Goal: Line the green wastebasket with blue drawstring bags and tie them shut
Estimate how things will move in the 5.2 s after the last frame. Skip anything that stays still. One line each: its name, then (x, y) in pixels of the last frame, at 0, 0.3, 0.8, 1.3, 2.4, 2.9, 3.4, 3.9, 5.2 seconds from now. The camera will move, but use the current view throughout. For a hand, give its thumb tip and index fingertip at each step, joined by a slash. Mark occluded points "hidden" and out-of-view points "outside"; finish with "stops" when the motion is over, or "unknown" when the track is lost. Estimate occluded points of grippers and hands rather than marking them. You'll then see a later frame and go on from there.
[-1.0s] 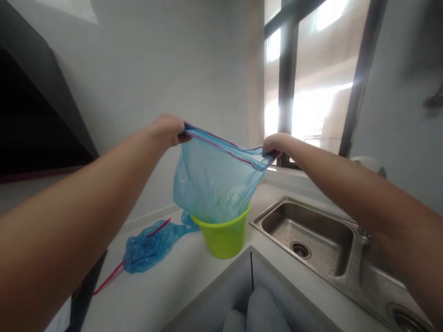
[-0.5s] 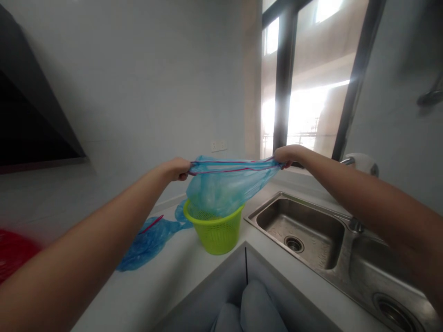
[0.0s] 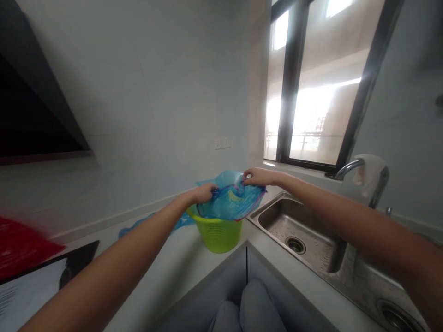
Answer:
blue drawstring bag: (232, 198) (227, 201) (219, 192) (216, 204) (214, 208) (215, 212) (216, 212) (215, 212) (213, 203)
left hand: (214, 199)/(220, 195) (215, 218)/(216, 218) (202, 174)/(199, 178) (195, 200)/(188, 201) (187, 235)/(190, 234) (197, 196)/(195, 198) (195, 197)/(197, 196) (181, 209)/(183, 214) (193, 217)/(189, 216)
right hand: (244, 182)/(244, 183) (246, 183)/(242, 180) (236, 178)/(240, 185) (240, 192)/(239, 192) (246, 224)/(244, 226) (236, 185)/(235, 191) (233, 190)/(229, 192) unknown

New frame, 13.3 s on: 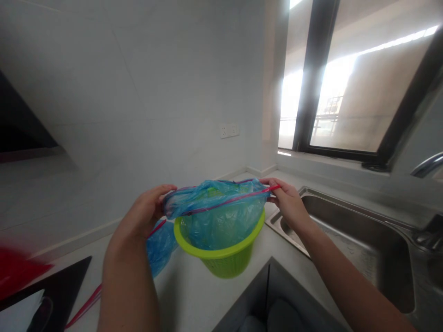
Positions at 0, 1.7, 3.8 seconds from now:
left hand: (174, 190)/(176, 190) (157, 181)/(156, 183) (150, 178)/(180, 191)
right hand: (267, 181)/(258, 185) (279, 175)/(283, 175) (279, 182)/(278, 171)

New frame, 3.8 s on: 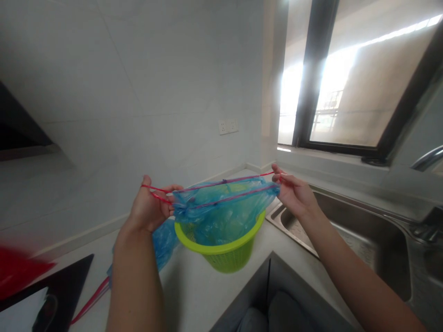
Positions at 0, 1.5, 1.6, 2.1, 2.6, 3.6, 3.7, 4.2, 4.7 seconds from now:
blue drawstring bag: (221, 209) (233, 222) (236, 223) (228, 225) (233, 229) (227, 224) (225, 223) (215, 215) (215, 215)
left hand: (149, 175)/(180, 188) (231, 200)/(231, 213) (237, 201)/(238, 208) (232, 188)/(222, 184) (242, 195)/(235, 205) (232, 202)/(229, 210) (226, 197)/(225, 201) (184, 185)/(180, 181) (172, 181)/(161, 178)
right hand: (280, 177)/(279, 167) (237, 184)/(236, 188) (235, 189)/(231, 190) (229, 200)/(222, 195) (239, 186)/(235, 194) (245, 195)/(230, 200) (239, 198)/(226, 203) (252, 203)/(257, 212) (260, 173)/(257, 183)

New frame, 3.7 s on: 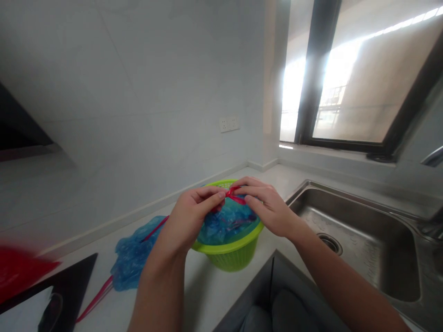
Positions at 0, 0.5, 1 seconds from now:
blue drawstring bag: (228, 222) (218, 214) (218, 214)
left hand: (229, 195)/(228, 199) (186, 183)/(181, 180) (173, 179)/(163, 176)
right hand: (243, 196)/(229, 201) (256, 201)/(261, 210) (263, 170)/(260, 181)

